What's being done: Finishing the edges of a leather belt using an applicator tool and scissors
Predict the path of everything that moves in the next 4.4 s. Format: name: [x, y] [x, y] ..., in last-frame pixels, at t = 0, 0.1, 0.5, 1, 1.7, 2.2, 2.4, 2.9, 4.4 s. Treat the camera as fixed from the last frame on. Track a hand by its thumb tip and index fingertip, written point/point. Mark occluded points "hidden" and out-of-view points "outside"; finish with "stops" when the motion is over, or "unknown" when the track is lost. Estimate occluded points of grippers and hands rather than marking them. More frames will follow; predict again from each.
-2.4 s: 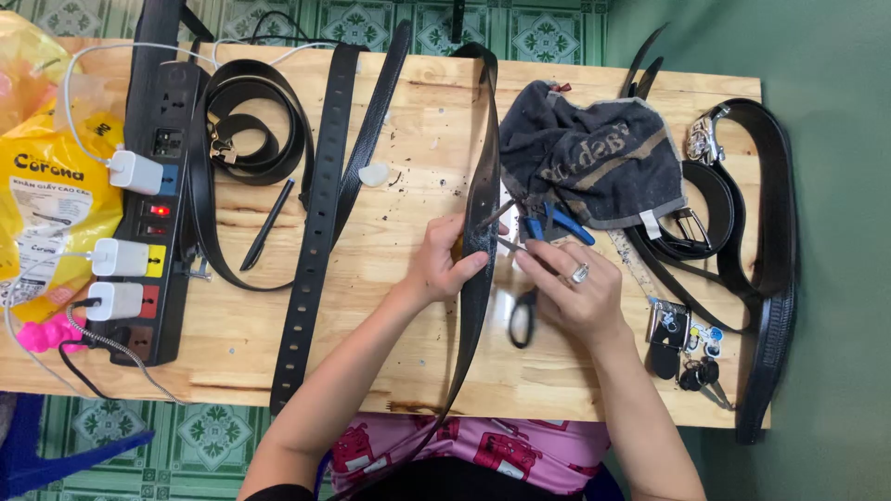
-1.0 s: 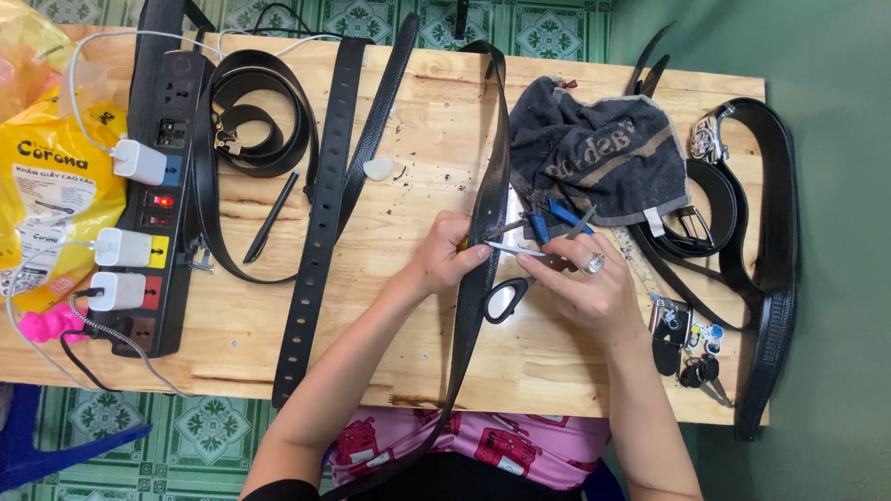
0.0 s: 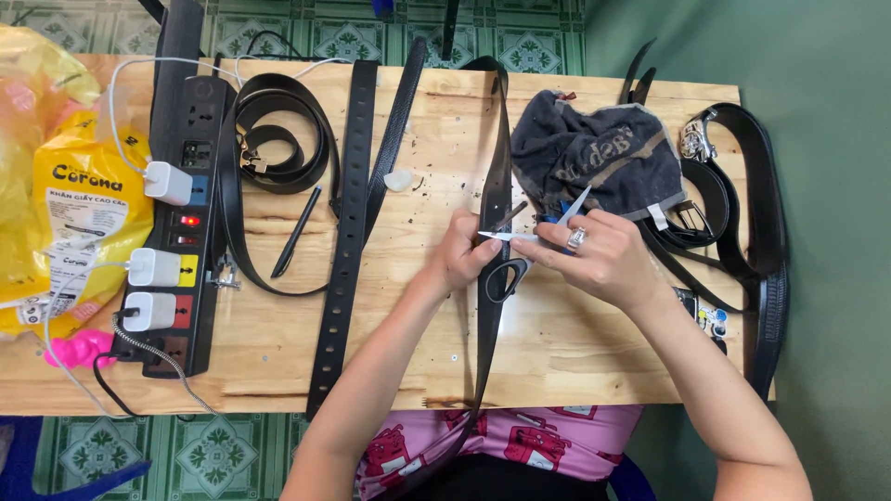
black-handled scissors: [537, 242] [532, 242] [536, 239] [542, 238] [532, 244] [552, 243] [559, 241] [554, 238] [600, 207]
left hand: [504, 240]/[483, 252] [506, 240]/[485, 252] [499, 241]/[484, 250] [512, 246]/[491, 252] [509, 246]/[505, 251] [504, 241]/[494, 252] [507, 237]/[496, 252] [512, 242]/[494, 254] [515, 244]/[498, 246]
right hand: [536, 243]/[520, 247] [528, 243]/[513, 247] [535, 241]/[518, 246] [538, 234]/[522, 244] [527, 241]/[511, 248] [560, 234]/[536, 240] [566, 236]/[535, 243] [559, 226]/[538, 236] [583, 215]/[597, 189]

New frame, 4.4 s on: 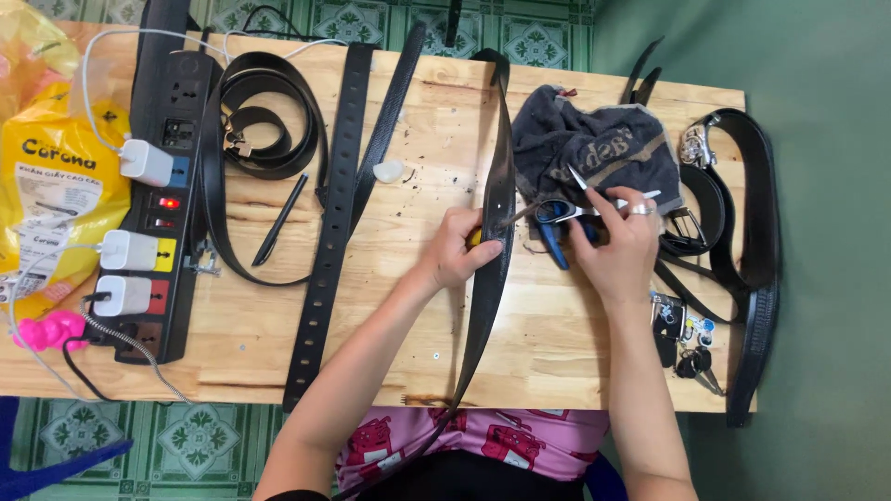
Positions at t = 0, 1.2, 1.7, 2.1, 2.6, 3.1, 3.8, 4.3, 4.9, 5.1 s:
long black leather belt strap: [493, 257] [523, 258] [509, 261] [521, 260] [523, 261] [530, 261] [519, 257] [534, 257] stops
black-handled scissors: [592, 212] [605, 242] stops
yellow-handled tool with metal shaft: [501, 227] [540, 241] [518, 232] [532, 236] [545, 238] [543, 240] [537, 246] [543, 247] [540, 252] [539, 255]
left hand: [503, 244]/[486, 245] [533, 278]/[507, 257] [525, 267]/[506, 257] [530, 272]/[519, 252] [534, 264]/[519, 240] [508, 232]/[539, 226] [534, 238]/[544, 218] [528, 227]/[551, 227] [526, 229]/[541, 235] [527, 232]/[541, 241]
right hand: [574, 218]/[590, 193] [550, 237]/[543, 238] [562, 232]/[560, 231] [546, 244]/[548, 241] [538, 244]/[545, 238] [543, 246]/[561, 215] [530, 259]/[551, 235] [541, 250]/[555, 232] [548, 251]/[546, 247] [547, 255]/[547, 253]

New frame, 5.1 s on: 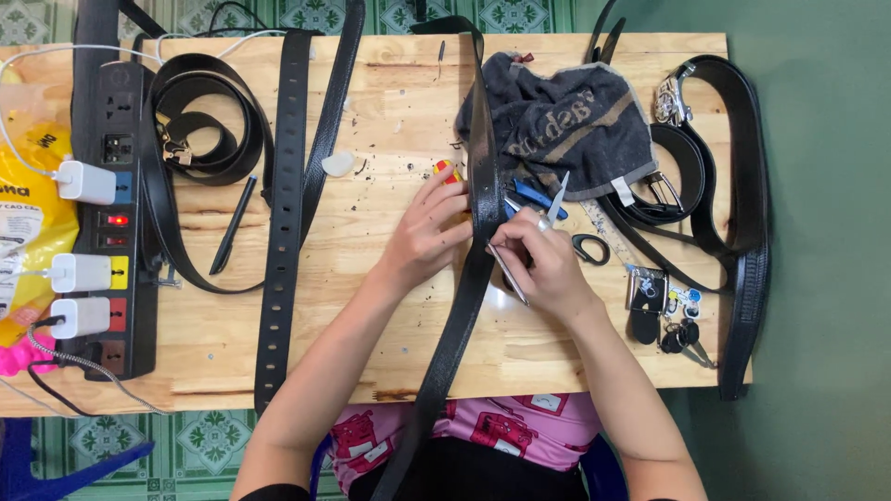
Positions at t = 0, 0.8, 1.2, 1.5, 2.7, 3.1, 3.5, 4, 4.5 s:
right hand: [495, 241]/[494, 239] [487, 243]/[490, 243] [503, 244]/[498, 247] [508, 250]/[503, 246] [517, 239]/[510, 233] [499, 239]/[492, 238] [507, 240]/[511, 246] [501, 244]/[506, 243] [500, 244]/[508, 239]

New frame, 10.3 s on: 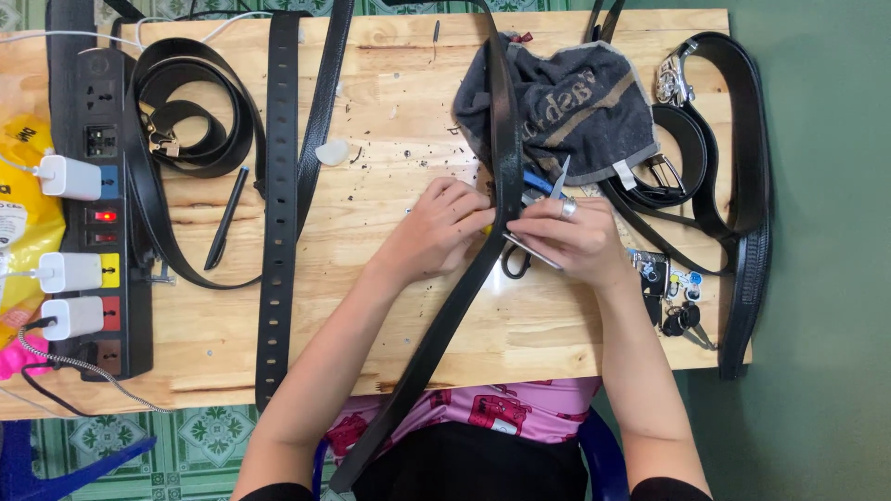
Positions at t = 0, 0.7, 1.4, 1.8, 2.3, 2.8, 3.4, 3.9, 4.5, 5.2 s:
long black leather belt strap: [497, 241] [493, 248] [474, 252] [473, 245] [463, 259] [462, 249] [440, 226] [456, 227] [461, 232] [464, 232]
yellow-handled tool with metal shaft: [503, 231] [498, 232] [486, 218] [481, 213] [483, 225] [479, 205] [452, 181] [476, 197] stops
left hand: [482, 223]/[496, 218] [485, 230]/[495, 220] [462, 213]/[477, 215] [457, 217]/[475, 214] [449, 213]/[472, 207] [445, 205]/[470, 188] [452, 197]/[450, 175] [446, 195]/[462, 185] [458, 205]/[468, 185] [457, 209]/[472, 193]
right hand: [515, 224]/[513, 228] [510, 243]/[514, 237] [503, 219]/[510, 219] [494, 214]/[506, 212] [521, 203]/[514, 201] [490, 205]/[504, 157] [463, 185]/[463, 177] [474, 198]/[476, 196] [480, 197]/[482, 205] [476, 198]/[474, 196]

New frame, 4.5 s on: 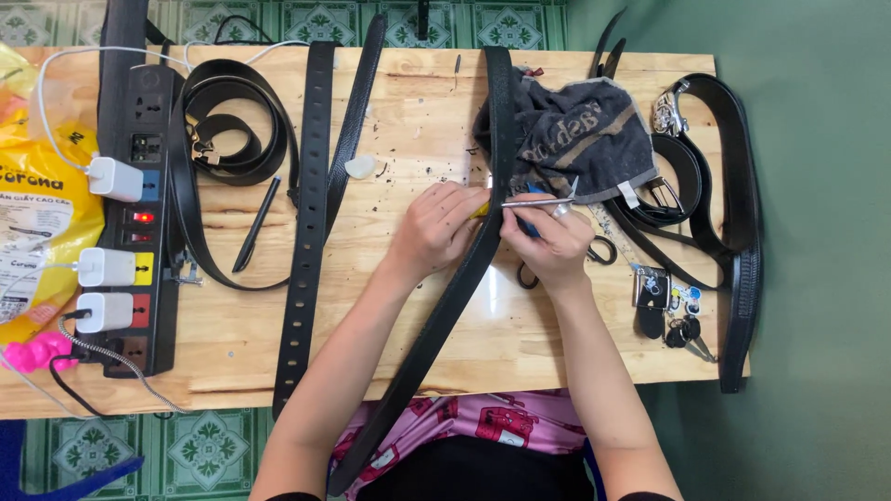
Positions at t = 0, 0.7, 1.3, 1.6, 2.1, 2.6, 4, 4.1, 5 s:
long black leather belt strap: [487, 237] [490, 237] [485, 236] [483, 235] [488, 235] [482, 238] [468, 228] [464, 230] [488, 234]
yellow-handled tool with metal shaft: [505, 206] [506, 209] [504, 196] [499, 199] [502, 201] [500, 197] [484, 187] [477, 185] [503, 208]
right hand: [506, 204]/[508, 212] [503, 205]/[501, 203] [520, 201]/[520, 201] [517, 197]/[513, 187] [511, 198]/[507, 198] [527, 204]/[523, 186] [530, 186]/[525, 193] [525, 190]/[512, 208] [503, 207]/[500, 197]

